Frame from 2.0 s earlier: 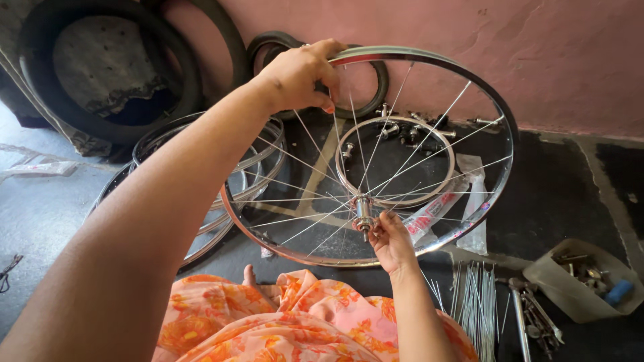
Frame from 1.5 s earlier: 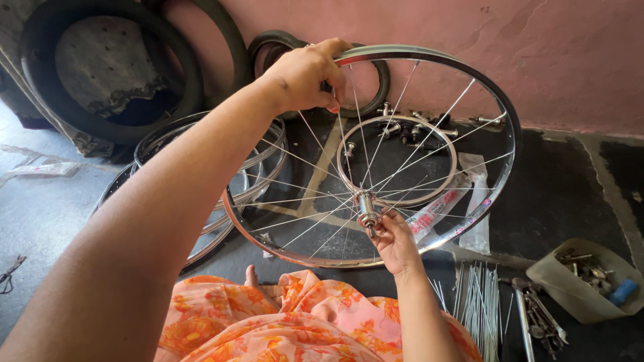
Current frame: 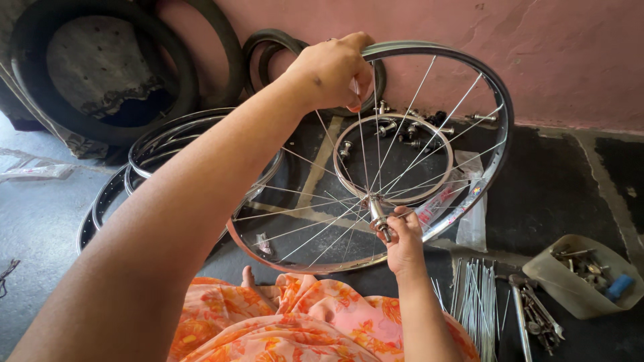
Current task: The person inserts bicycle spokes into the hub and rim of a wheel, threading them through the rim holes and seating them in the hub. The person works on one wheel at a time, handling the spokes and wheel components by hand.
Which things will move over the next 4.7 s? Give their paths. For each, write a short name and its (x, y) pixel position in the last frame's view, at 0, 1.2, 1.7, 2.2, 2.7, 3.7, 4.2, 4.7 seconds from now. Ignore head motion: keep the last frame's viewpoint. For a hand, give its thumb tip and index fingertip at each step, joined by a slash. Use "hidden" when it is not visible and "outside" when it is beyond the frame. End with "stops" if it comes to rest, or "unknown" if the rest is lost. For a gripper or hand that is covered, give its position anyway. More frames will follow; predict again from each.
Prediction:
partly spoked bicycle wheel with chrome hub: (368, 161) (373, 161) (378, 160) (375, 158) (364, 157) (379, 158) stops
thin steel spoke: hidden hidden hidden (446, 215) (462, 202) (458, 185) (429, 169) (398, 167)
left hand: (351, 110)/(359, 98) (361, 110)/(374, 96) (369, 111)/(376, 99) (346, 104)/(348, 98) (327, 114)/(333, 104) (344, 114)/(350, 107) (347, 120)/(352, 111) (342, 117)/(347, 109)
right hand: (391, 219)/(398, 209) (390, 219)/(405, 207) (390, 221)/(408, 206) (406, 214)/(400, 214) (400, 215)/(394, 216) (399, 210)/(399, 203) (392, 214)/(397, 197) (383, 220)/(383, 213)

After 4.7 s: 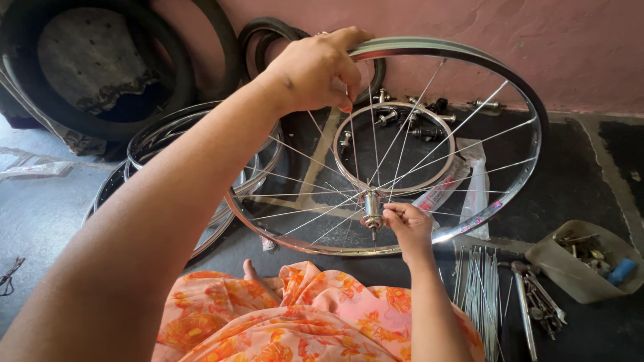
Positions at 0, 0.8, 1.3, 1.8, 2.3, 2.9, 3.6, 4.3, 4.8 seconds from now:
partly spoked bicycle wheel with chrome hub: (383, 150) (376, 154) (365, 163) stops
thin steel spoke: (401, 157) (385, 162) (374, 212) (380, 203) (387, 268) (385, 282) (383, 282) (384, 285) (390, 288)
left hand: (343, 108)/(348, 99) (328, 114)/(334, 105) (308, 125)/(313, 112) (311, 124)/(314, 113) (308, 121)/(312, 109) (311, 123)/(314, 112) stops
right hand: (387, 211)/(386, 204) (381, 196)/(389, 193) (379, 229)/(375, 232) (370, 244)/(368, 244) (393, 356)/(391, 355) (391, 354)/(388, 353) (385, 353)/(384, 350) (388, 354)/(386, 351) (396, 357)/(393, 351)

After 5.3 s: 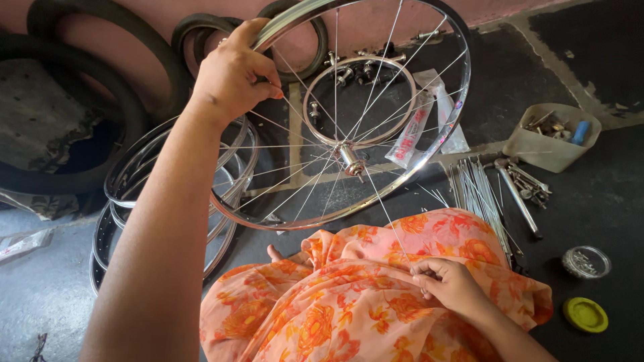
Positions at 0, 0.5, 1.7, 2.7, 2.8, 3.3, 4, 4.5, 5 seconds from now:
thin steel spoke: (392, 226) (393, 225) (375, 210) (370, 202) (369, 202) (369, 202) (372, 198) (366, 190) (368, 157)
right hand: (416, 279)/(413, 276) (417, 279)/(414, 276) (383, 251)/(382, 247) (376, 239)/(378, 238) (373, 239)/(374, 239) (373, 235)/(374, 235) (379, 235)/(379, 233) (369, 219)/(370, 223) (386, 193)/(383, 196)

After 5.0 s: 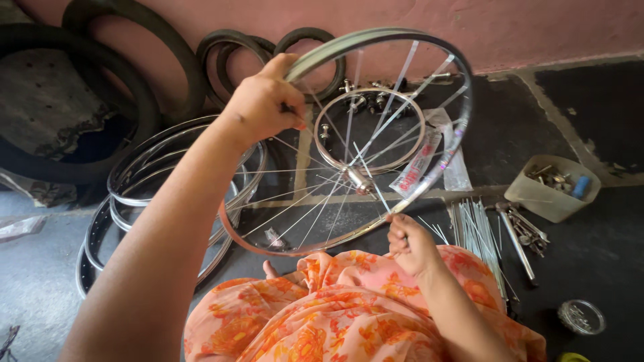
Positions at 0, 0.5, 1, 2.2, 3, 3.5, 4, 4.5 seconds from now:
partly spoked bicycle wheel with chrome hub: (346, 144) (363, 139) (365, 139) (364, 138) (365, 136) (360, 134) (363, 137) (365, 137)
thin steel spoke: (374, 185) (383, 198) (381, 177) (377, 158) (432, 134) (394, 146) (390, 138) (393, 140)
left hand: (299, 127)/(304, 111) (320, 125)/(319, 113) (320, 124)/(321, 114) (321, 126)/(321, 117) (321, 124)/(321, 114) (318, 116)/(317, 106) stops
right hand: (389, 222)/(385, 224) (385, 229)/(385, 229) (387, 196)/(388, 198) (361, 131)/(363, 138) (432, 114)/(428, 117) (389, 176)/(387, 171) (379, 181)/(378, 180) (381, 182)/(381, 181)

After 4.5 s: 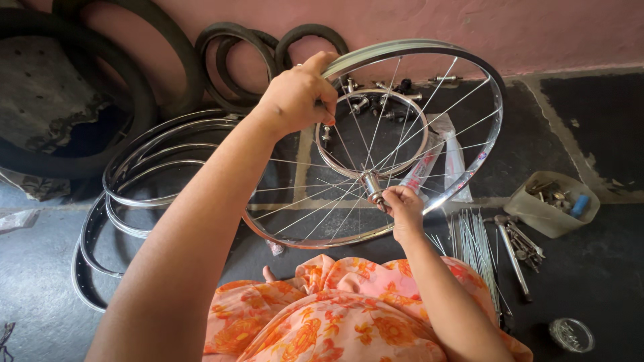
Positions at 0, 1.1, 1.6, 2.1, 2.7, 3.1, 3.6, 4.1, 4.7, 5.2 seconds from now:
partly spoked bicycle wheel with chrome hub: (371, 147) (383, 145) (390, 143) (396, 142) (392, 145) (383, 148) (380, 149) (383, 146) (379, 146) (376, 150)
thin steel spoke: (397, 148) (407, 145) (415, 144) (421, 144) (430, 146) (444, 136) (450, 150) (412, 164) (375, 153) (368, 131)
left hand: (327, 125)/(330, 116) (343, 123)/(347, 114) (352, 122)/(354, 113) (361, 120)/(360, 113) (357, 122)/(356, 115) (350, 123)/(352, 114) (348, 124)/(352, 111) (352, 120)/(355, 110) (349, 117)/(355, 109) (336, 123)/(380, 70)
right hand: (384, 189)/(384, 189) (385, 195)/(395, 189) (390, 193)/(400, 190) (393, 194)/(405, 189) (390, 198)/(401, 191) (429, 146)/(431, 144) (433, 149)/(434, 152) (404, 171)/(401, 170) (378, 182)/(386, 177) (378, 171)/(367, 170)

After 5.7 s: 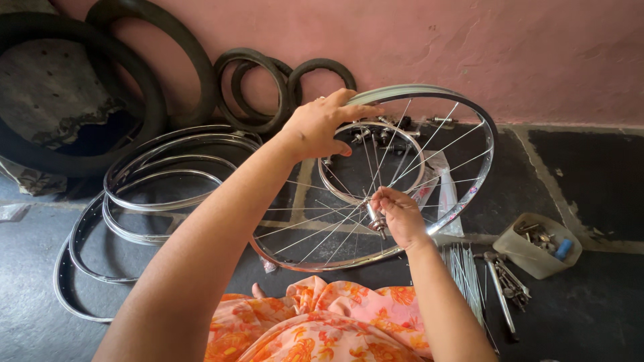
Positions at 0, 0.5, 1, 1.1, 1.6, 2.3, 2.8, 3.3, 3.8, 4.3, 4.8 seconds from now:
thin steel spoke: (376, 161) (409, 153) (409, 152) (411, 150) (407, 145) (393, 144) (387, 145) (387, 146) (387, 145) (396, 147) (413, 146)
left hand: (344, 156)/(382, 109) (345, 148)/(383, 88) (340, 143)/(363, 82) (340, 143)/(363, 81) (338, 145)/(357, 82) (357, 114)/(361, 81) (364, 109)/(370, 81) (368, 106)/(373, 82) (370, 106)/(377, 83) (368, 108)/(374, 83) (361, 111)/(367, 85)
right hand: (381, 201)/(377, 194) (384, 190)/(386, 180) (383, 189)/(384, 184) (383, 189)/(384, 184) (383, 186)/(384, 181) (375, 194)/(375, 190) (373, 189)/(373, 187) (374, 188)/(373, 185) (375, 189)/(374, 186) (382, 190)/(380, 188) (392, 185)/(392, 185)

